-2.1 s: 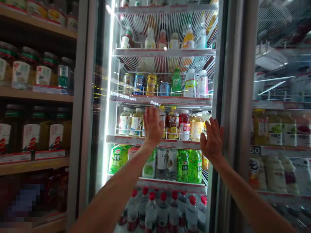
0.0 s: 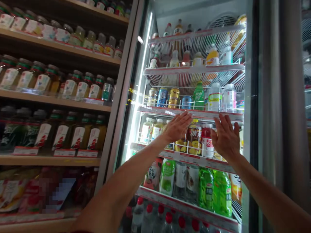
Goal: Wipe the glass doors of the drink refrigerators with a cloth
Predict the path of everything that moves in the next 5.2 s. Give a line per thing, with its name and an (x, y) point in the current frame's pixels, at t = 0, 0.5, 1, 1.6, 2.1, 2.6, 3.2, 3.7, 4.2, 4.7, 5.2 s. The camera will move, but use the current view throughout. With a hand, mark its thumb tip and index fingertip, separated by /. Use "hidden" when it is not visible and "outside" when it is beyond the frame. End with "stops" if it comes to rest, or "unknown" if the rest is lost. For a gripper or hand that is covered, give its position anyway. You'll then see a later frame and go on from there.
small white cloth: (186, 118) (167, 117) (150, 126) (135, 135) (144, 148) (135, 160) (163, 178) (171, 173) (180, 165) (188, 145) (198, 138)
left hand: (180, 123)/(186, 116) (169, 123)/(169, 113) (155, 134)/(154, 124) (145, 141)/(142, 130) (150, 156)/(148, 145) (142, 166)/(140, 156) (160, 185)/(164, 176) (167, 180)/(172, 170) (175, 170)/(181, 160) (182, 151)/(187, 140) (195, 144)/(203, 133)
right hand: (211, 130)/(214, 117) (211, 131)/(214, 118) (212, 133)/(214, 119) (201, 149)/(203, 135) (195, 159)/(195, 145) (193, 167)/(192, 153) (190, 175)/(187, 161) (195, 178)/(192, 163) (202, 176)/(202, 161) (217, 171)/(220, 156) (224, 168)/(229, 154)

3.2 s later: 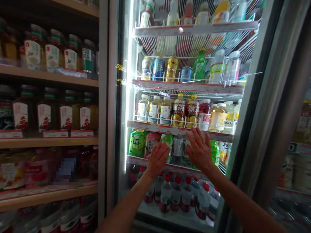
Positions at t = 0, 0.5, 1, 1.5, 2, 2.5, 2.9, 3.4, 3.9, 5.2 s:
small white cloth: (163, 150) (171, 144) (180, 137) (188, 119) (199, 110) (183, 101) (212, 96) (212, 100) (250, 115) (211, 133)
left hand: (161, 155)/(165, 148) (167, 151)/(172, 142) (175, 142)/(181, 133) (182, 124)/(188, 114) (195, 117)/(205, 106) (184, 111)/(182, 93) (157, 103)/(155, 93) (161, 108)/(160, 93) (160, 108)/(159, 95) (168, 124)/(165, 112)
right hand: (189, 145)/(187, 132) (193, 147)/(192, 134) (200, 145)/(201, 132) (214, 140)/(219, 126) (220, 137)/(228, 123) (187, 106)/(185, 92) (210, 98)/(213, 85) (209, 106)/(211, 93) (230, 120)/(239, 106) (213, 141)/(213, 130)

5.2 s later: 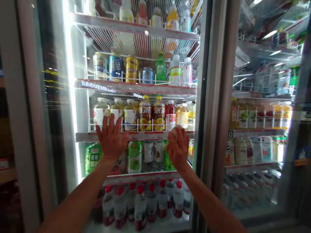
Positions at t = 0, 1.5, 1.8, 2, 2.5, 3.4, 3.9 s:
small white cloth: (174, 135) (187, 135) (185, 133) (166, 137) (166, 150) (196, 157) (170, 160)
right hand: (177, 142)/(175, 131) (183, 145)/(181, 136) (181, 143)/(178, 134) (168, 146)/(163, 137) (171, 158)/(167, 149) (185, 167)/(186, 157) (170, 175)/(165, 166)

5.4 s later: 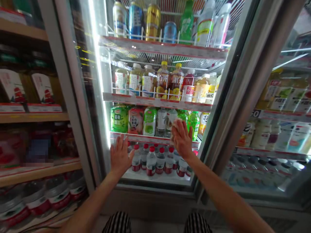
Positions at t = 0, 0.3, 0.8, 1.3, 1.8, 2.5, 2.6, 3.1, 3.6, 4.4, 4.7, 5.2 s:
small white cloth: (175, 126) (158, 126) (138, 129) (114, 144) (97, 135) (158, 129) (163, 128) (174, 142) (194, 128) (215, 107) (182, 109) (191, 90)
left hand: (133, 150)/(127, 138) (126, 149)/(122, 138) (114, 146)/(110, 133) (99, 147)/(94, 134) (86, 147)/(78, 134) (130, 149)/(129, 135) (135, 148)/(134, 134) (151, 145)/(152, 133) (156, 140)/(156, 127) unknown
right hand: (173, 142)/(170, 134) (158, 141)/(153, 133) (142, 142)/(134, 135) (120, 148)/(111, 144) (105, 148)/(95, 143) (157, 142)/(152, 134) (162, 143)/(158, 134) (175, 147)/(170, 140) (192, 138)/(190, 129) (204, 118)/(207, 107) (182, 117)/(178, 106) (180, 104)/(182, 90)

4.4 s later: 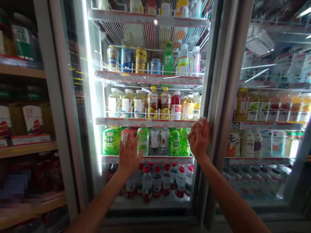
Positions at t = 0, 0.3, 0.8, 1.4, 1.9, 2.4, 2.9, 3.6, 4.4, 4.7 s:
small white cloth: (199, 125) (171, 128) (177, 113) (135, 121) (128, 103) (143, 104) (166, 104) (165, 85) (122, 95) (116, 86)
right hand: (191, 135)/(192, 126) (172, 136)/(167, 127) (169, 125)/(169, 113) (137, 131)/(129, 121) (125, 121)/(118, 110) (145, 116)/(139, 105) (170, 114)/(165, 103) (169, 96)/(163, 83) (134, 102)/(121, 92) (123, 99)/(112, 88)

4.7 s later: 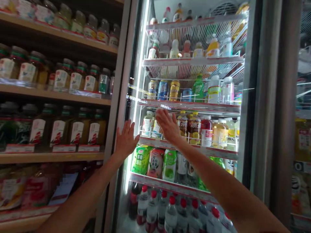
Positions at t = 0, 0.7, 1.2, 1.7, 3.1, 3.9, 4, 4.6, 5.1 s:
small white cloth: (159, 114) (137, 115) (168, 149) (212, 150) (194, 183) (175, 156) (182, 144) (191, 148) (215, 125)
left hand: (138, 135)/(134, 123) (120, 135)/(115, 124) (154, 154)/(151, 140) (183, 171)/(182, 156) (182, 187)/(184, 173) (163, 170)/(161, 156) (162, 171)/(160, 157) (178, 153)/(177, 139) (177, 152)/(176, 139)
right hand: (163, 124)/(156, 116) (140, 129)/(132, 122) (176, 154)/(167, 149) (210, 165)/(205, 156) (200, 190)/(191, 180) (179, 169)/(172, 160) (181, 163)/(176, 153) (197, 156)/(189, 147) (210, 140)/(207, 128)

